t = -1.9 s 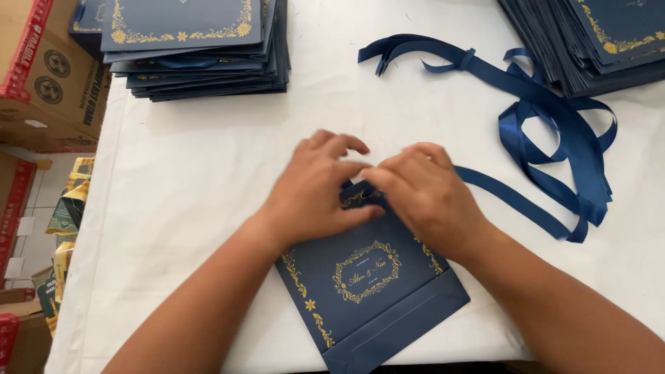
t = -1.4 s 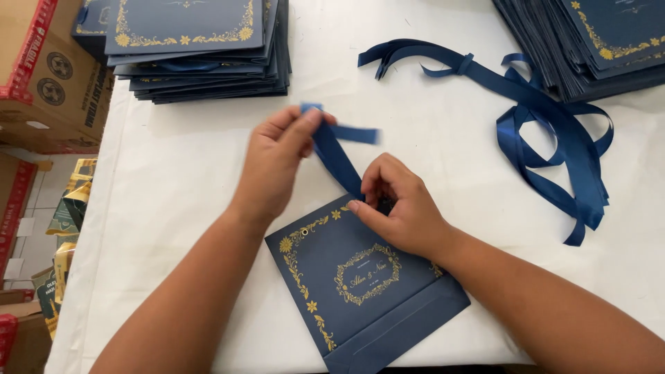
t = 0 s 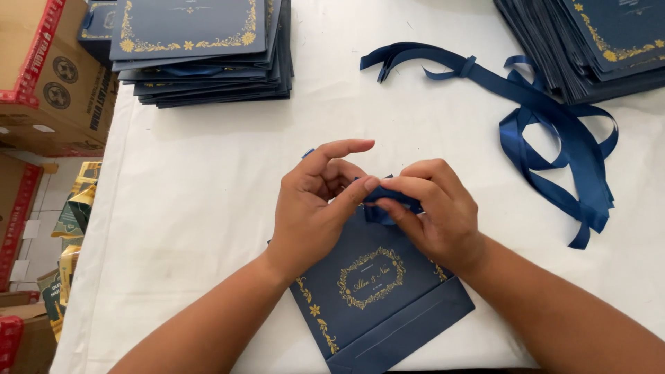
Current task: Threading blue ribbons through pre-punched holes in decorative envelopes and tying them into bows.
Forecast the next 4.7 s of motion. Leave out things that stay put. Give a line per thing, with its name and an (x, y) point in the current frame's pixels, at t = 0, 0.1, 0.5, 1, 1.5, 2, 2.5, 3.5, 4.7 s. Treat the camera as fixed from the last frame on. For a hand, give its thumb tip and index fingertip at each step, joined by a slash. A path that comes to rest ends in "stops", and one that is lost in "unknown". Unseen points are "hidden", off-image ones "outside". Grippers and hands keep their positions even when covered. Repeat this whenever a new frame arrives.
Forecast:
navy paper gift bag with gold floral print: (370, 277) (370, 277) (370, 277) (370, 277) (370, 277) (370, 277) (370, 277) (370, 275) (424, 242)
blue satin ribbon: (382, 208) (382, 208) (387, 226) (386, 233) (387, 234) (387, 236) (387, 236) (389, 227) (450, 170)
left hand: (374, 179)/(369, 145) (376, 180)/(376, 155) (375, 182)/(378, 173) (376, 184)/(379, 179) (371, 191)/(377, 185) (361, 194)/(375, 196) (370, 187)/(375, 188) (307, 234)/(301, 230) (353, 216)/(371, 208)
right hand: (381, 198)/(384, 176) (383, 192)/(385, 177) (380, 186)/(384, 169) (386, 182)/(384, 184) (382, 189)/(382, 187) (379, 186)/(373, 191) (383, 186)/(381, 189) (388, 181)/(388, 180) (375, 215)/(386, 225)

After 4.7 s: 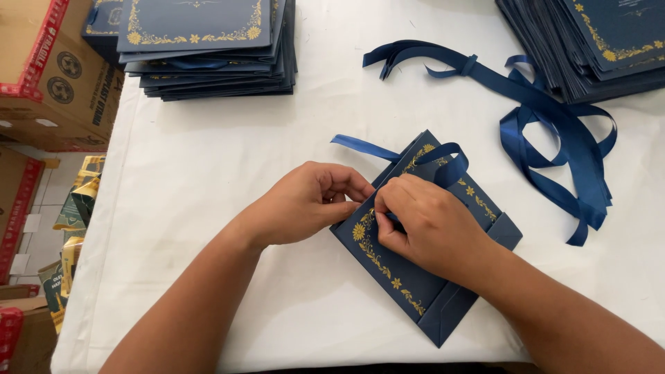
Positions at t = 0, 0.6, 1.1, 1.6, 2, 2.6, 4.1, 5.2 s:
navy paper gift bag with gold floral print: (426, 235) (425, 230) (413, 257) (410, 258) (390, 270) (391, 271) (392, 279) (356, 287)
blue satin ribbon: (452, 164) (461, 166) (370, 217) (381, 229) (391, 226) (375, 187) (378, 236) (356, 233)
left hand: (355, 208)/(373, 201) (359, 206)/(374, 194) (309, 126)/(310, 115) (344, 195)/(321, 207) (382, 247)/(372, 206) (343, 186)/(350, 191) (359, 186)/(338, 183) (330, 246)/(330, 223)
right hand: (378, 208)/(388, 219) (377, 209)/(383, 206) (368, 245)/(357, 187) (419, 173)/(418, 167) (401, 218)/(414, 171) (407, 190)/(395, 169) (399, 184)/(416, 183) (382, 238)/(389, 236)

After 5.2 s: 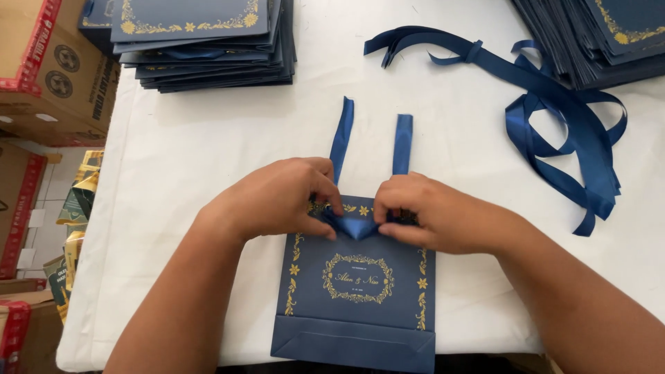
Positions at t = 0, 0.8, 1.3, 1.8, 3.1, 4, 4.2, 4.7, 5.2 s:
blue satin ribbon: (356, 226) (363, 228) (358, 218) (358, 213) (377, 214) (365, 216) stops
left hand: (330, 239)/(330, 217) (339, 183)/(316, 192) (328, 162)/(325, 167) (344, 142)/(327, 136) (384, 185)/(385, 162) (342, 113)/(345, 106) (344, 131)/(347, 121) (355, 131)/(350, 130) (354, 138)/(363, 125)
right hand: (382, 231)/(390, 229) (382, 188)/(402, 195) (393, 163)/(402, 170) (388, 144)/(399, 150) (382, 132)/(388, 132) (360, 136)/(366, 142) (351, 142)/(358, 150) (352, 138)/(350, 132) (353, 139)/(353, 143)

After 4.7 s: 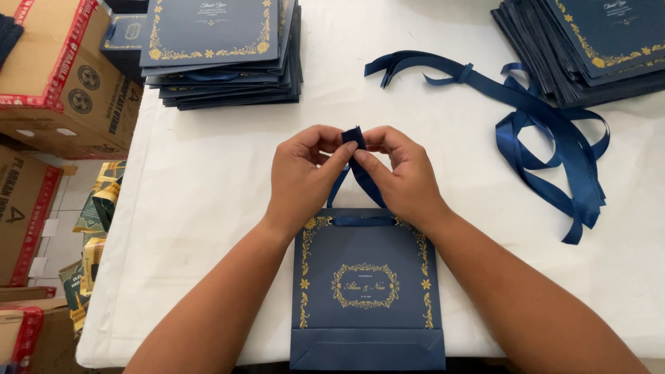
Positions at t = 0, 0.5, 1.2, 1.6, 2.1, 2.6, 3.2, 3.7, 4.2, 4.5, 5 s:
navy paper gift bag with gold floral print: (366, 288) (366, 288) (366, 288) (366, 288) (361, 282) (363, 266) (368, 240) (363, 239) (361, 248) stops
blue satin ribbon: (363, 220) (362, 221) (362, 221) (360, 219) (356, 215) (352, 199) (353, 172) (348, 164) (335, 178) stops
left hand: (354, 144)/(351, 143) (354, 150)/(362, 139) (353, 156)/(362, 150) (321, 123)/(334, 121) (311, 118)/(324, 114) (325, 125)/(336, 126) (312, 121)/(318, 126) (330, 151)/(301, 100) (330, 173)/(331, 107) (332, 173)/(332, 102) (327, 177)/(334, 112)
right hand: (352, 150)/(350, 145) (353, 151)/(353, 155) (347, 167)/(350, 164) (348, 173)/(345, 170) (349, 173)/(347, 166) (364, 162)/(351, 177) (356, 159)/(359, 160) (344, 157)/(343, 160) (339, 165)/(346, 180) (344, 165)/(347, 179) (348, 168)/(347, 186)

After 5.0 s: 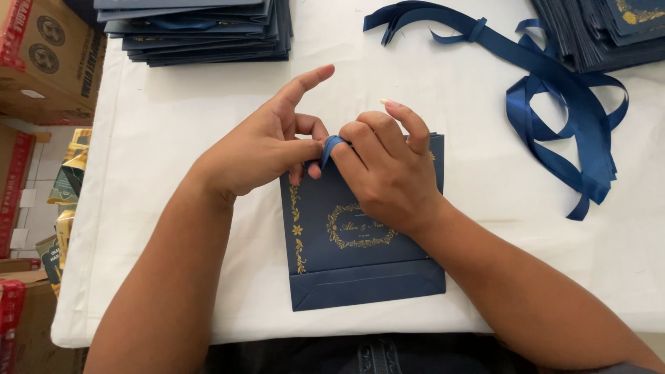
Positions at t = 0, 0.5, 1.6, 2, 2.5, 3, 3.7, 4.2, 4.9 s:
navy paper gift bag with gold floral print: (363, 225) (345, 218) (354, 211) (358, 212) (366, 211) (361, 215) (358, 216) (361, 221) (372, 226)
blue satin ribbon: (331, 149) (337, 137) (350, 122) (361, 128) (370, 134) (362, 135) (352, 138) (355, 140) (357, 146)
left hand: (324, 146)/(332, 68) (327, 147)/(330, 56) (347, 127)/(349, 57) (343, 134)/(362, 71) (356, 115)/(323, 53) (360, 128)/(360, 122) (344, 110)/(347, 121) (346, 116)/(341, 125) (346, 115)/(348, 125)
right hand: (350, 135)/(347, 156) (352, 139)/(353, 142) (357, 126)/(356, 135) (363, 128)/(367, 95) (384, 111)/(381, 107) (371, 123)/(373, 115) (361, 122)/(373, 114) (363, 122)/(363, 119) (366, 124)/(366, 121)

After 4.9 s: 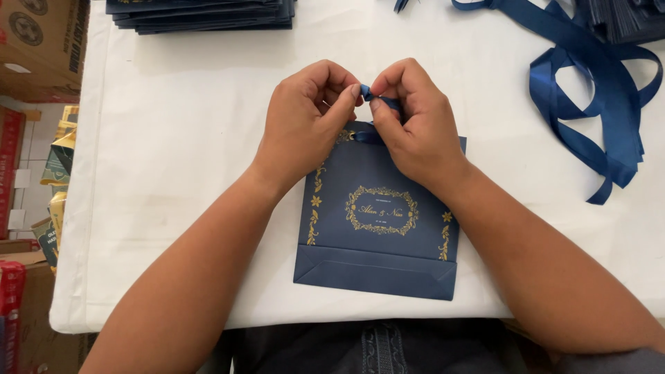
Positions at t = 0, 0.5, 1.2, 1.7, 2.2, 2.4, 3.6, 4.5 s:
blue satin ribbon: (367, 125) (368, 137) (374, 141) (373, 146) stops
left hand: (355, 89)/(357, 101) (353, 90)/(355, 100) (361, 89)/(358, 93) (359, 86)/(358, 92) (365, 109)/(359, 102) (363, 109)/(357, 104) (349, 98)/(349, 107) (350, 88)/(354, 95)
right hand: (376, 100)/(377, 96) (377, 96)/(379, 98) (379, 83)/(379, 87) (372, 89)/(379, 101) (370, 96)/(370, 108) (369, 97)/(369, 107) (369, 102)/(372, 109) (373, 87)/(380, 92)

